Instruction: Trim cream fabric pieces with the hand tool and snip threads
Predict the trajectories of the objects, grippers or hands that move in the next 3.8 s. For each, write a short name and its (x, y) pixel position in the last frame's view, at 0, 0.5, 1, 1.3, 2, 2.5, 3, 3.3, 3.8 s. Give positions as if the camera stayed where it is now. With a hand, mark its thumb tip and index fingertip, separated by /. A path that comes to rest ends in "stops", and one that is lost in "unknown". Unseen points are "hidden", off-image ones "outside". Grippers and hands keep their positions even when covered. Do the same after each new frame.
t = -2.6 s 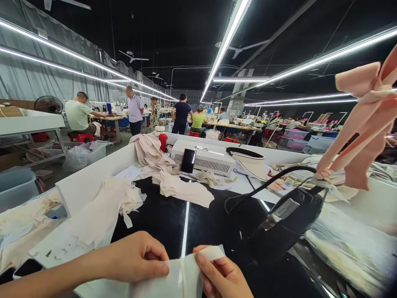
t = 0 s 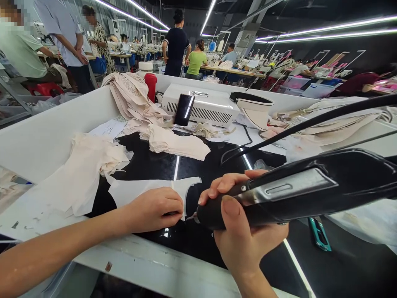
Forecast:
black corded hand trimming tool: (295, 190) (281, 188) (280, 188) (279, 188) (275, 189) (276, 189) (273, 185) (273, 184) (266, 183)
right hand: (227, 192)/(249, 174) (218, 189)/(242, 174) (218, 189)/(242, 173) (218, 189)/(243, 174) (217, 188)/(242, 173) (217, 187)/(242, 172) (218, 182)/(242, 170) (216, 182)/(240, 170) (212, 181)/(235, 168)

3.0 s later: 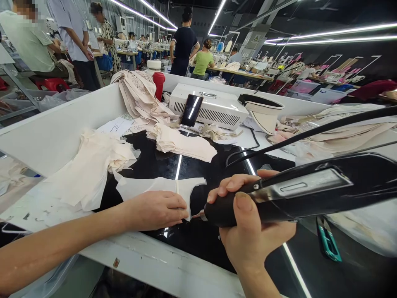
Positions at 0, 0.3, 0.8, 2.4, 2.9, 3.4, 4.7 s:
cream fabric piece: (159, 190) (160, 189) (160, 189) (164, 189) (164, 189) (164, 189) (152, 198)
black corded hand trimming tool: (301, 190) (299, 189) (291, 187) hidden hidden (330, 204) (301, 175)
right hand: (233, 184)/(259, 172) (231, 184)/(257, 172) (227, 182)/(251, 170) unknown

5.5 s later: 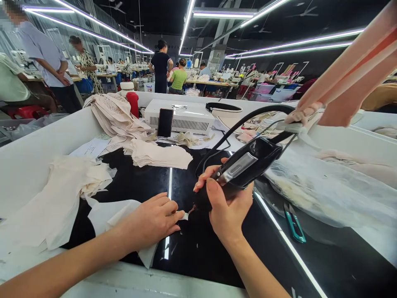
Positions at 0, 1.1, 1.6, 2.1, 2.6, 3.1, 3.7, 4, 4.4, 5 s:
black corded hand trimming tool: (241, 171) (238, 170) (237, 169) (241, 175) (246, 180) (250, 183) (252, 183) (251, 184) (238, 170) (229, 171)
left hand: (180, 228)/(181, 216) (176, 228)/(181, 216) (177, 227)/(181, 216) (177, 228)/(182, 216) (168, 229)/(173, 222) (166, 223)/(172, 218) (166, 225)/(178, 223) (164, 223)/(176, 223) (166, 224)/(177, 223) (168, 225)/(177, 223)
right hand: (203, 176)/(221, 170) (204, 175)/(221, 169) (204, 174)/(220, 166) (206, 178)/(223, 166) (206, 184)/(226, 175) (209, 187)/(230, 177) (209, 188)/(229, 175) (209, 188)/(229, 175) (202, 175)/(221, 164) (196, 176)/(213, 165)

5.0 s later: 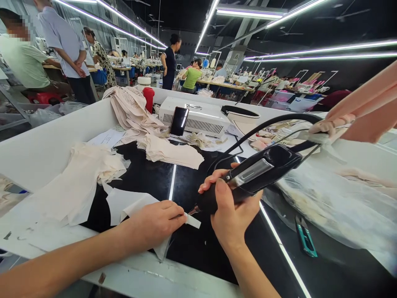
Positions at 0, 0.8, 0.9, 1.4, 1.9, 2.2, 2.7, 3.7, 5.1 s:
cream fabric piece: (140, 204) (139, 205) (139, 205) (140, 204) (140, 205) (143, 204) (146, 203) (148, 205) (149, 204)
black corded hand trimming tool: (251, 175) (270, 184) (260, 184) (275, 186) (267, 190) (277, 200) (274, 211) (282, 200) (232, 173)
left hand: (176, 221)/(185, 220) (174, 220)/(185, 220) (175, 221)/(185, 220) (174, 220)/(185, 220) (169, 220)/(181, 221) (159, 220)/(175, 225) (166, 220)/(176, 223) (173, 261)/(182, 229) (173, 265)/(183, 230)
right hand: (215, 176)/(234, 168) (225, 182)/(243, 172) (220, 184)/(237, 172) (228, 184)/(245, 175) (224, 188)/(244, 179) (227, 196)/(249, 186) (219, 205)/(243, 203) (224, 194)/(248, 184) (199, 172)/(217, 164)

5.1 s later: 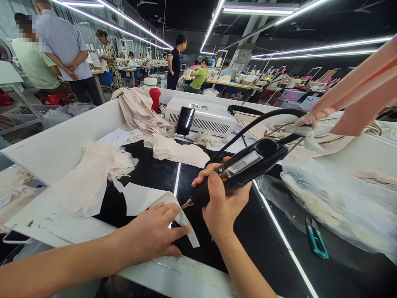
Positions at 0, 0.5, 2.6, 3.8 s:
cream fabric piece: (156, 201) (157, 202) (166, 202) (159, 207)
black corded hand trimming tool: (241, 171) (244, 174) (253, 170) (275, 198)
left hand: (180, 260)/(190, 227) (179, 249)/(186, 223) (165, 209)/(165, 208) (178, 224)/(184, 228)
right hand: (207, 169)/(226, 162) (206, 175)/(225, 170) (219, 164)/(238, 160) (225, 192)/(246, 183)

